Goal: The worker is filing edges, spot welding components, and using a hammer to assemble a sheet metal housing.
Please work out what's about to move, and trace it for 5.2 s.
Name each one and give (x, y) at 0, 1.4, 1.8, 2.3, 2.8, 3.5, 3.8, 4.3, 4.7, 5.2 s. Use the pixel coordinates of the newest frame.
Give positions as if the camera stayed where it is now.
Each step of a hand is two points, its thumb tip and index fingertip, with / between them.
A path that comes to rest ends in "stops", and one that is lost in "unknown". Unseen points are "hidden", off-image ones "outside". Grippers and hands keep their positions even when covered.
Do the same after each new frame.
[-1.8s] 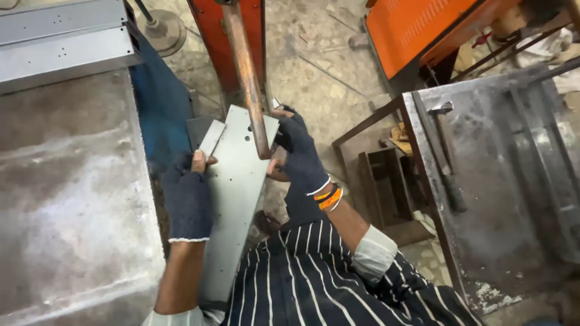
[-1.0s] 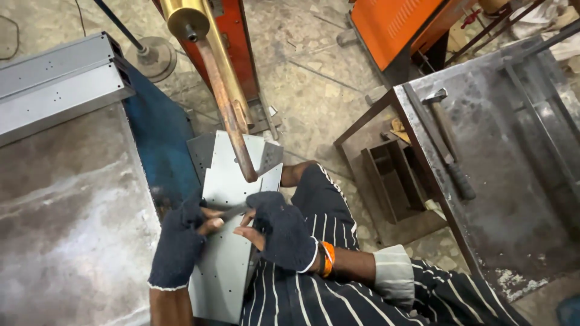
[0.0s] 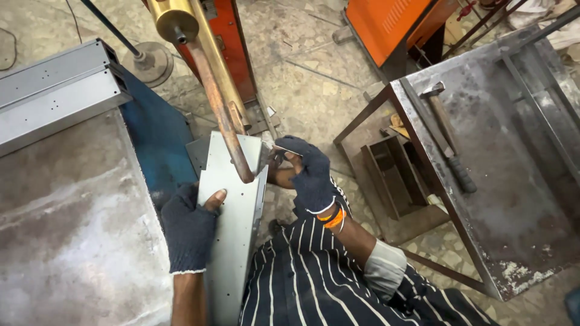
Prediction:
grey sheet metal housing frame: (231, 226) (233, 231) (233, 226) (229, 237) (229, 243) (229, 243) (229, 244) (231, 231) (229, 221) (194, 228)
left hand: (224, 192)/(211, 195) (226, 181)/(216, 156) (221, 179)/(211, 156) (219, 192)/(210, 167) (221, 196)/(211, 172) (221, 197)/(211, 173) (220, 196)/(211, 172) (223, 180)/(216, 158) (217, 174)/(206, 164) (208, 167)/(193, 157)
right hand: (287, 154)/(279, 145) (268, 147)/(256, 134) (261, 142)/(251, 130) (261, 156)/(252, 143) (260, 189)/(256, 150) (249, 195)/(256, 150) (249, 193)/(256, 152) (256, 180)/(262, 137) (257, 190)/(265, 146) (263, 195)/(263, 165)

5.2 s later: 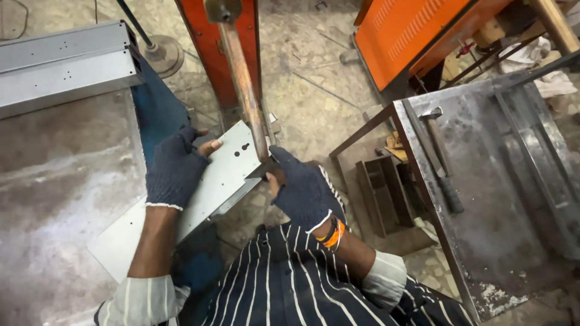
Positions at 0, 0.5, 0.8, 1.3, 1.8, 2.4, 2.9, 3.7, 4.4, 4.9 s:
grey sheet metal housing frame: (198, 197) (200, 202) (204, 223) (225, 259) (263, 289) (302, 259) (331, 211) outside outside (559, 153)
small flat metal strip: hidden hidden hidden hidden hidden (348, 207) (362, 174) (391, 172) (401, 172) (358, 182)
left hand: (219, 141)/(204, 132) (217, 146)/(212, 148) (217, 162)/(208, 173) (225, 198)/(225, 209) (269, 234)/(246, 214) (343, 218)/(334, 222) (356, 181)/(349, 185) (386, 180)/(385, 183) (398, 180)/(396, 183) (356, 190)/(355, 190)
right hand: (269, 175)/(273, 146) (281, 169)/(278, 153) (285, 178)/(279, 163) (294, 198)/(288, 194) (312, 201)/(311, 195) (373, 230)/(362, 213) (394, 252)/(399, 238) (577, 141)/outside outside (447, 191)/(452, 182)

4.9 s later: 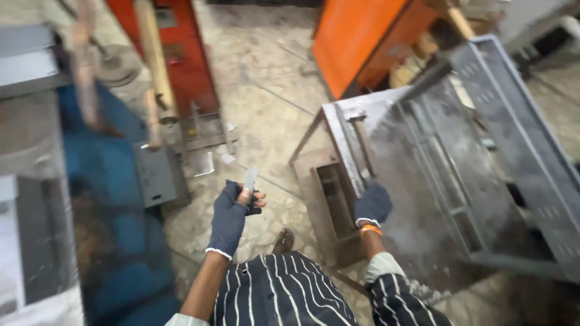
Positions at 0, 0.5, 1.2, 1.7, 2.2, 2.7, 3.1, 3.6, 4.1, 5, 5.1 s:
long flat file with black handle: (353, 154) (315, 155) (185, 148) (129, 170) (90, 161) (100, 144) (125, 139) (133, 137) (156, 168) (351, 156) (352, 155)
small flat metal strip: (250, 181) (169, 212) hidden hidden hidden hidden hidden hidden hidden (270, 167) (272, 161)
left hand: (245, 189)/(250, 190) (171, 209)/(168, 207) (99, 132)/(111, 148) (43, 146)/(49, 167) (3, 147)/(11, 162) outside/(3, 153) (42, 125)/(49, 139) (40, 120)/(41, 138) (90, 147)/(87, 167) (280, 170)/(282, 175) (282, 165)/(285, 169)
right hand: (365, 194)/(370, 185) (308, 186)/(309, 179) (258, 166)/(248, 144) (192, 183)/(179, 164) (165, 179)/(156, 157) (170, 160)/(163, 137) (201, 152)/(197, 128) (208, 154)/(206, 131) (224, 193)/(218, 172) (355, 186)/(366, 186) (357, 182)/(368, 180)

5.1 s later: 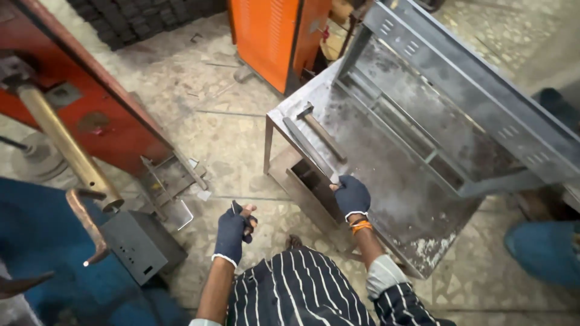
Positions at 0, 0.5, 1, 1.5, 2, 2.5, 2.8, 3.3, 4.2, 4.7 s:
grey sheet metal housing frame: outside outside outside outside outside outside outside outside outside (217, 221)
small flat metal strip: (237, 208) (236, 198) (206, 232) outside hidden hidden hidden hidden hidden hidden
left hand: (249, 207)/(254, 209) (248, 197)/(252, 198) (210, 227)/(222, 223) outside/(96, 324) outside outside (65, 318)/(67, 315) (158, 240)/(158, 242) (227, 187)/(230, 193) (207, 191)/(218, 198)
right hand: (331, 185)/(340, 178) (330, 177)/(335, 167) (268, 193)/(262, 181) (133, 299)/(122, 285) outside/(45, 318) (65, 325)/(67, 311) (98, 298)/(104, 287) (173, 221)/(167, 233) (221, 179)/(215, 187) (211, 177)/(218, 173)

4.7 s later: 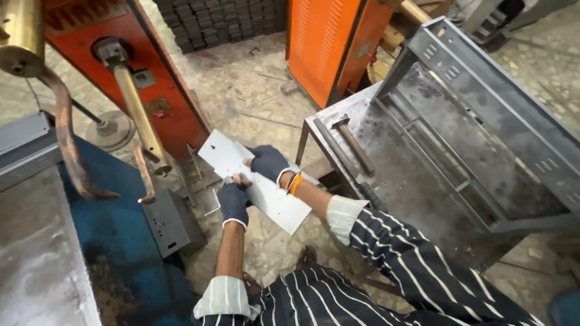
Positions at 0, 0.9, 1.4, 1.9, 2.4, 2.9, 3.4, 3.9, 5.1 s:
grey sheet metal housing frame: (254, 186) (236, 209) (208, 219) (180, 238) (160, 240) (153, 241) (155, 244) (158, 241) (183, 235)
left hand: (238, 175)/(246, 184) (211, 225)/(232, 237) (176, 232)/(195, 233) (125, 228)/(153, 237) (101, 216)/(102, 215) (101, 210)/(106, 195) (119, 202)/(99, 182) (128, 200)/(108, 183) (129, 204)/(118, 191)
right hand: (246, 161)/(251, 159) (209, 183)/(225, 180) (190, 184)/(205, 184) (166, 265)/(156, 192) (166, 256)/(147, 193) (164, 255)/(145, 191) (162, 257)/(143, 194) (154, 259)/(137, 195) (160, 248)/(137, 199)

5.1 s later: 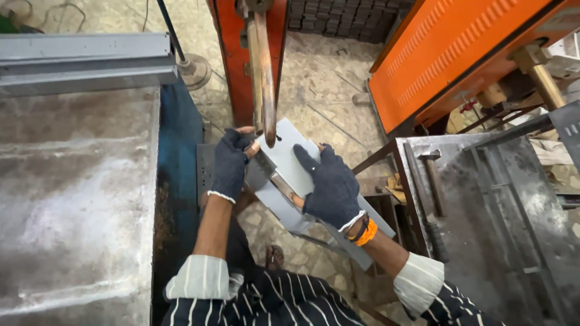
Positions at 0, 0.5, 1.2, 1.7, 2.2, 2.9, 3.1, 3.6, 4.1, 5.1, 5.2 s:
grey sheet metal housing frame: (313, 195) (314, 192) (313, 198) (312, 199) (313, 199) (315, 202) (315, 203) (307, 190) (308, 190) (328, 194) (329, 195)
left hand: (258, 144)/(252, 129) (261, 142)/(256, 131) (284, 166)/(262, 138) (268, 153)/(261, 140) (274, 159)/(261, 142) (278, 169)/(263, 143) (277, 166)/(264, 142) (277, 150)/(258, 128) (269, 148)/(256, 131) (288, 172)/(268, 142) (286, 173)/(268, 143)
right hand: (293, 197)/(298, 145) (294, 196)/(300, 144) (292, 200)/(298, 148) (292, 199)/(299, 149) (291, 200)/(300, 150) (291, 199)/(302, 150) (291, 201)/(302, 152) (282, 187)/(294, 138) (284, 188)/(293, 139) (304, 201)/(308, 153) (304, 201)/(308, 153)

